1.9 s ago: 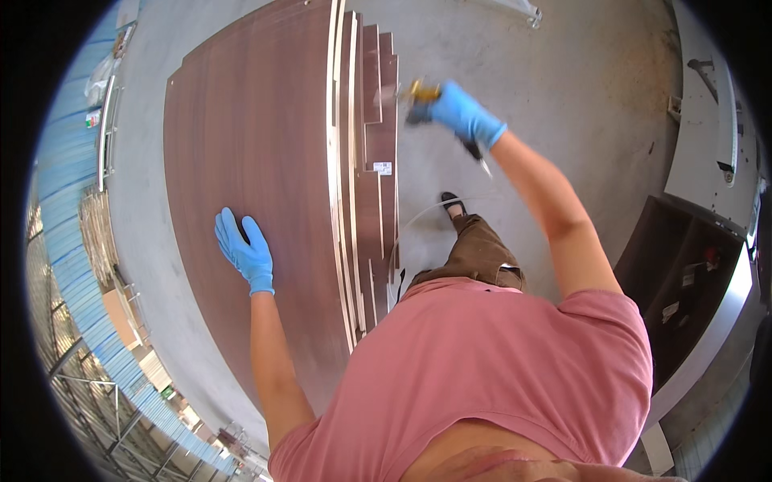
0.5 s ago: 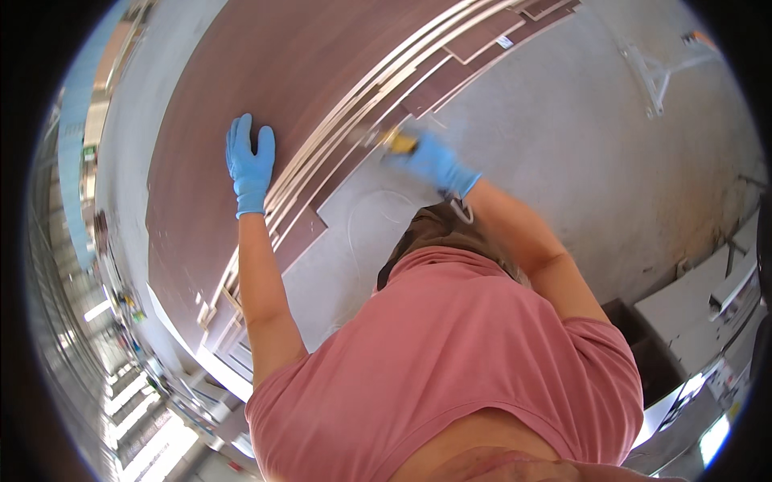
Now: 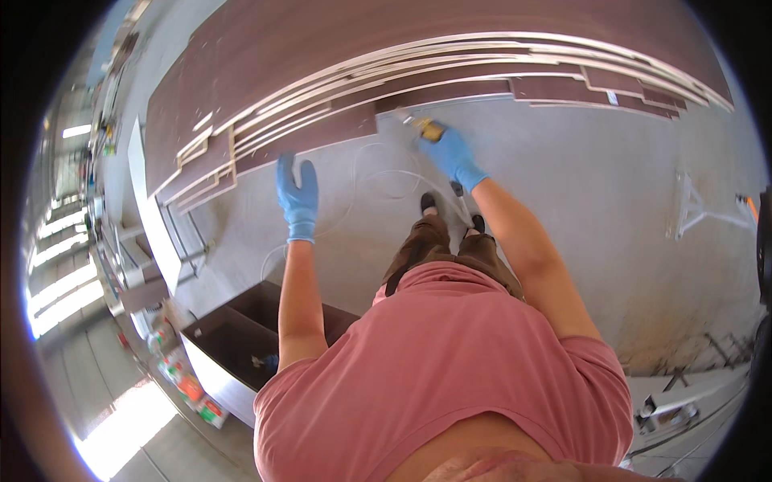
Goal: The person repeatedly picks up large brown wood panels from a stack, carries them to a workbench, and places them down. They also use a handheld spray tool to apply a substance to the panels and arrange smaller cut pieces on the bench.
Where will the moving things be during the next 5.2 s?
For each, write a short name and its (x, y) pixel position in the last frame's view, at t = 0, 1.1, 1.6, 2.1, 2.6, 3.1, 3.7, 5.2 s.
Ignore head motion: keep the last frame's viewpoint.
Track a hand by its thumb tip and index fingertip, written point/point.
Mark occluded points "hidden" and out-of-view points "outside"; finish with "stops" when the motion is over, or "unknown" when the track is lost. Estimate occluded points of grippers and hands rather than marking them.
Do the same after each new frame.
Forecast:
yellow air spray gun: (428, 129) (210, 178) (195, 195) (178, 246) (146, 188) (187, 316) (217, 379) hidden
left hand: (307, 166)/(292, 155) (284, 283)/(289, 282) (303, 320)/(310, 320) (271, 387)/(268, 398) (275, 401)/(280, 409) (269, 400)/(275, 409) (259, 396)/(268, 407) (425, 272)/(421, 263)
right hand: (425, 134)/(428, 128) (207, 194)/(210, 190) (193, 206)/(197, 202) (179, 252)/(182, 247) (148, 195)/(149, 192) (190, 319)/(187, 316) (229, 382)/(219, 380) (387, 448)/(385, 456)

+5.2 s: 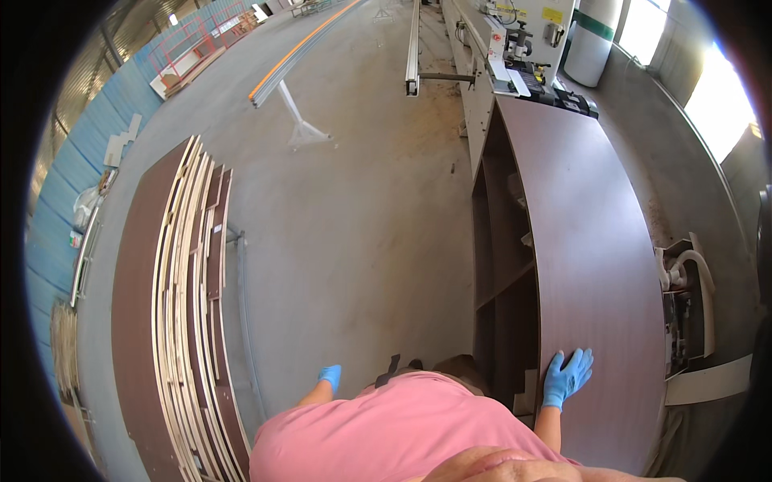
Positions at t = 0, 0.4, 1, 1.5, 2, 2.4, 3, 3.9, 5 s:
left hand: (339, 362)/(339, 367) (416, 275)/(409, 283) (388, 262)/(385, 273) (391, 185)/(389, 194) (389, 194)/(384, 202) (385, 191)/(383, 200) (381, 195)/(379, 205) (385, 194)/(384, 203) (390, 192)/(388, 201)
right hand: (562, 355)/(580, 351) (569, 302)/(587, 299) (534, 154)/(548, 156) (539, 159)/(549, 158) stops

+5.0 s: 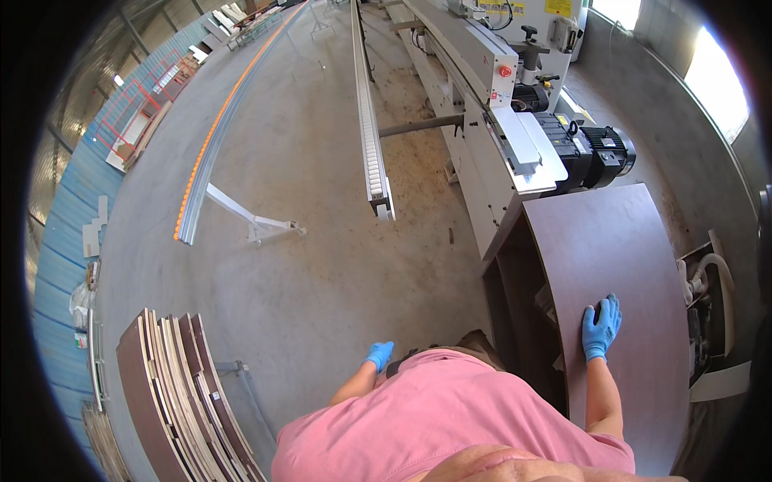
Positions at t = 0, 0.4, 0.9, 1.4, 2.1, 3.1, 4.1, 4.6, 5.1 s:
small brown drilled panel: hidden hidden (447, 38) (447, 38) (447, 38) (447, 38) (501, 164) (507, 162) (476, 173)
left hand: (392, 341)/(392, 350) (399, 335)/(399, 346) (423, 325)/(422, 333) (432, 327)/(429, 335) (444, 312)/(441, 320) (437, 182)/(437, 195) (439, 213)/(444, 206) (424, 245)/(456, 251) (414, 233)/(442, 239)
right hand: (592, 309)/(605, 300) (590, 310)/(603, 301) (587, 312)/(600, 304) (585, 312)/(598, 303) (586, 312)/(599, 304) (590, 315)/(602, 306) (594, 314)/(604, 308) (547, 259)/(573, 242) (468, 193)/(459, 195)

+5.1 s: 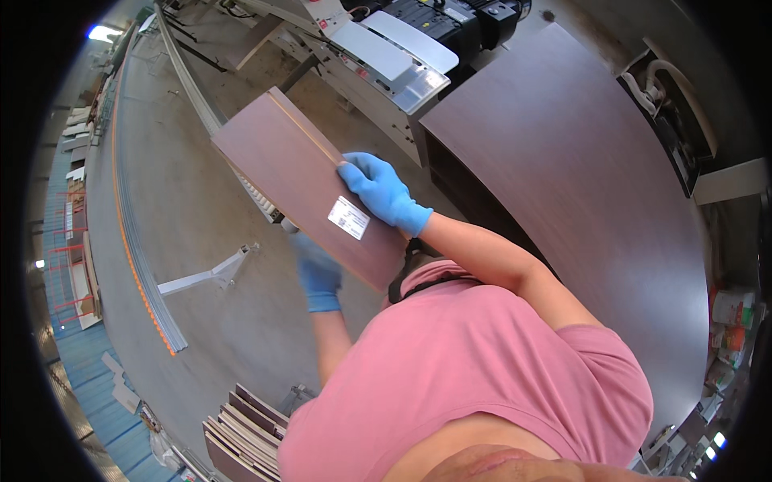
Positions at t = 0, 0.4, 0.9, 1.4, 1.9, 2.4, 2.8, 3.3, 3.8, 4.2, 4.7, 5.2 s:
small brown drilled panel: (316, 187) (413, 184) (631, 254) (632, 297) (639, 296) stops
small brown drilled panel: (253, 42) (253, 42) (253, 42) (253, 42) (311, 98) (407, 154) (584, 216) (618, 260) (609, 236) (610, 236) (612, 233) (627, 261)
small brown drilled panel: hidden hidden hidden hidden hidden (277, 28) (277, 28) (277, 28) (277, 28) (305, 85) (340, 123) (515, 191)
left hand: (323, 238)/(353, 221) (369, 170)/(361, 150) (536, 186)/(527, 156) (322, 167)/(333, 172) (290, 140)/(297, 136) (358, 243)/(364, 223) (471, 241)/(484, 228) (443, 219)/(449, 212) (349, 135)/(334, 118) (327, 104)/(298, 76) (327, 116)/(325, 128) (446, 163)/(436, 178)
right hand: (343, 170)/(339, 170) (387, 189)/(390, 159) (628, 270)/(625, 262) (634, 308)/(637, 313) (494, 199)/(501, 175) (395, 205)/(406, 190) (573, 227)/(566, 217) (615, 282)/(634, 289) (583, 251)/(616, 244) (588, 254)/(618, 247) (584, 251)/(615, 246) (590, 267)/(617, 269)

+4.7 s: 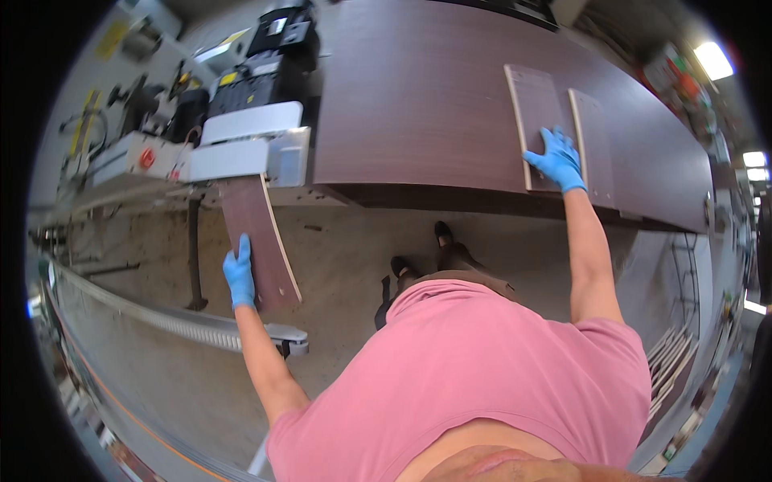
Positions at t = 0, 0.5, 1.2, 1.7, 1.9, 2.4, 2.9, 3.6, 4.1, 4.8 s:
small brown drilled panel: (537, 125) (552, 134) (606, 144) stops
small brown drilled panel: (259, 243) (437, 180) (539, 131) (586, 127) stops
plain brown wood panel: hidden hidden (154, 242) (154, 242) (154, 242) (154, 242) (202, 242) (501, 167) (528, 121) (600, 136)
left hand: (245, 238)/(251, 248) (365, 195)/(368, 211) (510, 129)/(488, 142) (481, 154)/(462, 124) (355, 191)/(330, 184) (202, 271)/(199, 296) (213, 262)/(217, 257) (399, 264)/(384, 240) (521, 174)/(505, 161) (564, 191)/(552, 167)
right hand: (527, 155)/(546, 129) (542, 163)/(563, 144) (559, 173)/(572, 156) (530, 177)/(543, 151) (489, 181)/(497, 147) (510, 136)/(523, 114) (549, 137)/(560, 117) (432, 197)/(427, 177) (523, 126)/(531, 113) (612, 148)/(605, 134)

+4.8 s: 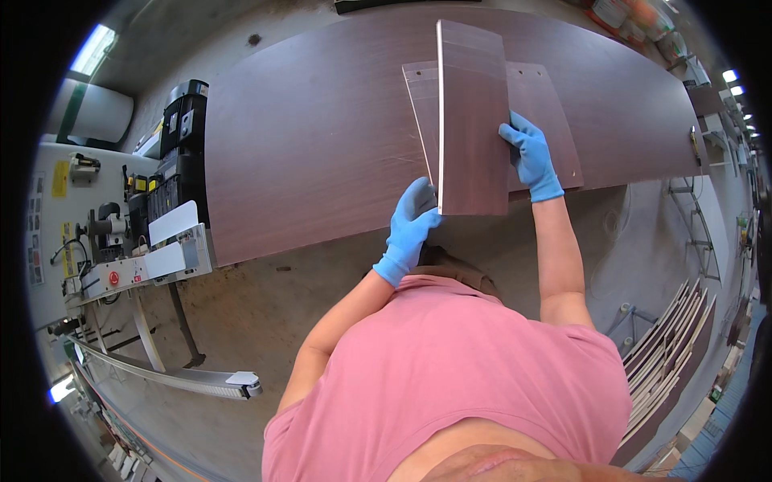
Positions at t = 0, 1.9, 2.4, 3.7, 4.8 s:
plain brown wood panel: (472, 120) (424, 128) (422, 135) (290, 116) (270, 103)
long brown panel with green label: (147, 337) (194, 318) (241, 295) (334, 156) (314, 100)
wide brown wood panel: hidden (109, 355) (109, 355) (109, 355) (180, 324)
left hand: (438, 210)/(426, 181) (215, 319)/(183, 310) (257, 309)/(221, 276) (284, 155)/(297, 154) (195, 343)/(196, 333)
right hand: (502, 126)/(493, 109) (441, 114)/(446, 107) (435, 100)/(428, 91) (296, 86)/(307, 100) (242, 119)/(234, 103)

